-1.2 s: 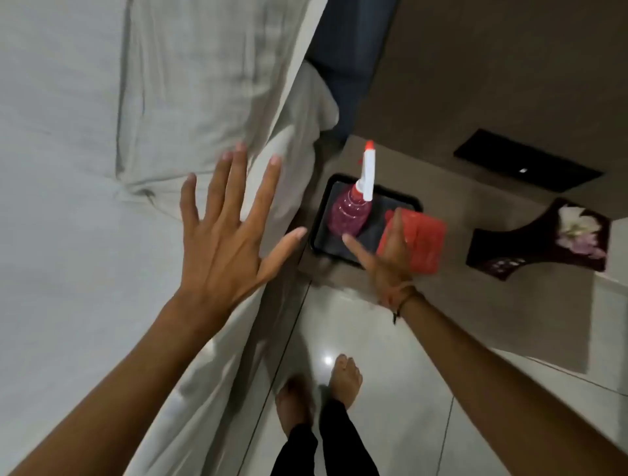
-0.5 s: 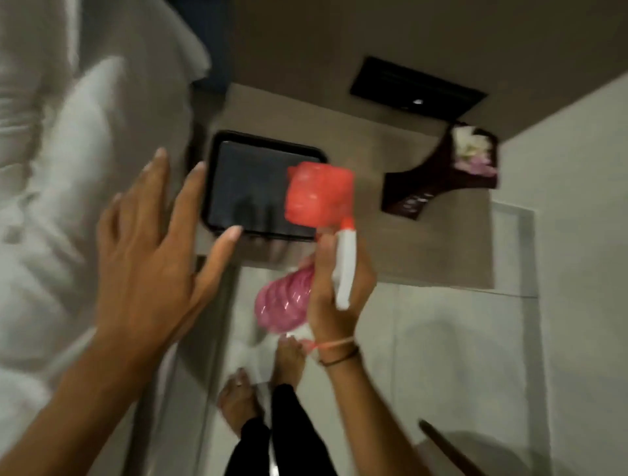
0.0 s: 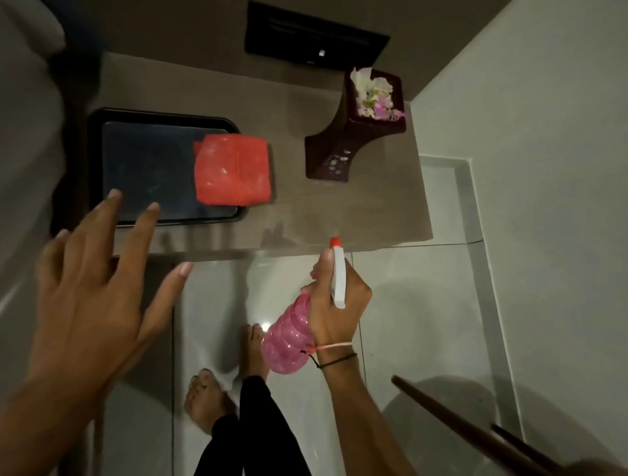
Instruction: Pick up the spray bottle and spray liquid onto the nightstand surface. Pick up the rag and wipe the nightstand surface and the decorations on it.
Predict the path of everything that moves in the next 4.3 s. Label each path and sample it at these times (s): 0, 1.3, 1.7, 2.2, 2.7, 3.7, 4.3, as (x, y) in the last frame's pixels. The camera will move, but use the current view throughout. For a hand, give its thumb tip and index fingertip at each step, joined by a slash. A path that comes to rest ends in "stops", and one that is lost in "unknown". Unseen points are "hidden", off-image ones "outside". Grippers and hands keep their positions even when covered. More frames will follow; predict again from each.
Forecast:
pink spray bottle: (302, 322) (121, 142) stops
red rag: (233, 170) (228, 163) (237, 174) (276, 195) (347, 243) (375, 199) (351, 160)
left hand: (181, 264)/(146, 208) (207, 222)/(190, 195) (216, 148)/(196, 152) (244, 158)/(244, 159) (348, 207)/(348, 211) (416, 114)/(419, 90) (410, 120)/(418, 85)
right hand: (333, 251)/(315, 273) (220, 166)/(247, 140) (256, 161)/(264, 164) (287, 184)/(283, 178) (367, 243)/(367, 224) (387, 186)/(403, 186) (340, 135)/(367, 164)

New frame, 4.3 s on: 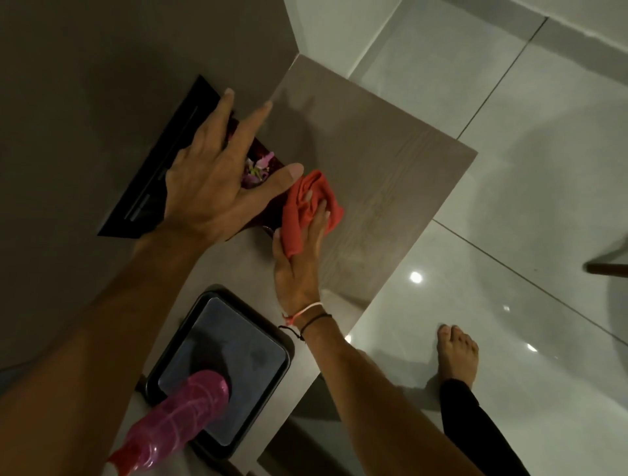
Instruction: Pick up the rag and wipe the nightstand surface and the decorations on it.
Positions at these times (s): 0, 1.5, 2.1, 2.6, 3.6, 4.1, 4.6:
red rag: (309, 208) (277, 280) (301, 245) (268, 251) (326, 175) (343, 208) (292, 352)
left hand: (299, 167)/(267, 102) (277, 137)/(249, 91) (273, 133)/(243, 88) (296, 150)/(261, 89) (301, 157)/(262, 94) (308, 159)/(261, 92) (217, 413)/(158, 368)
right hand: (271, 226)/(324, 200) (474, 327)/(476, 309) (325, 258)/(331, 220) (252, 271)/(246, 245) (323, 180)/(319, 157) (346, 191)/(326, 201) (288, 329)/(268, 343)

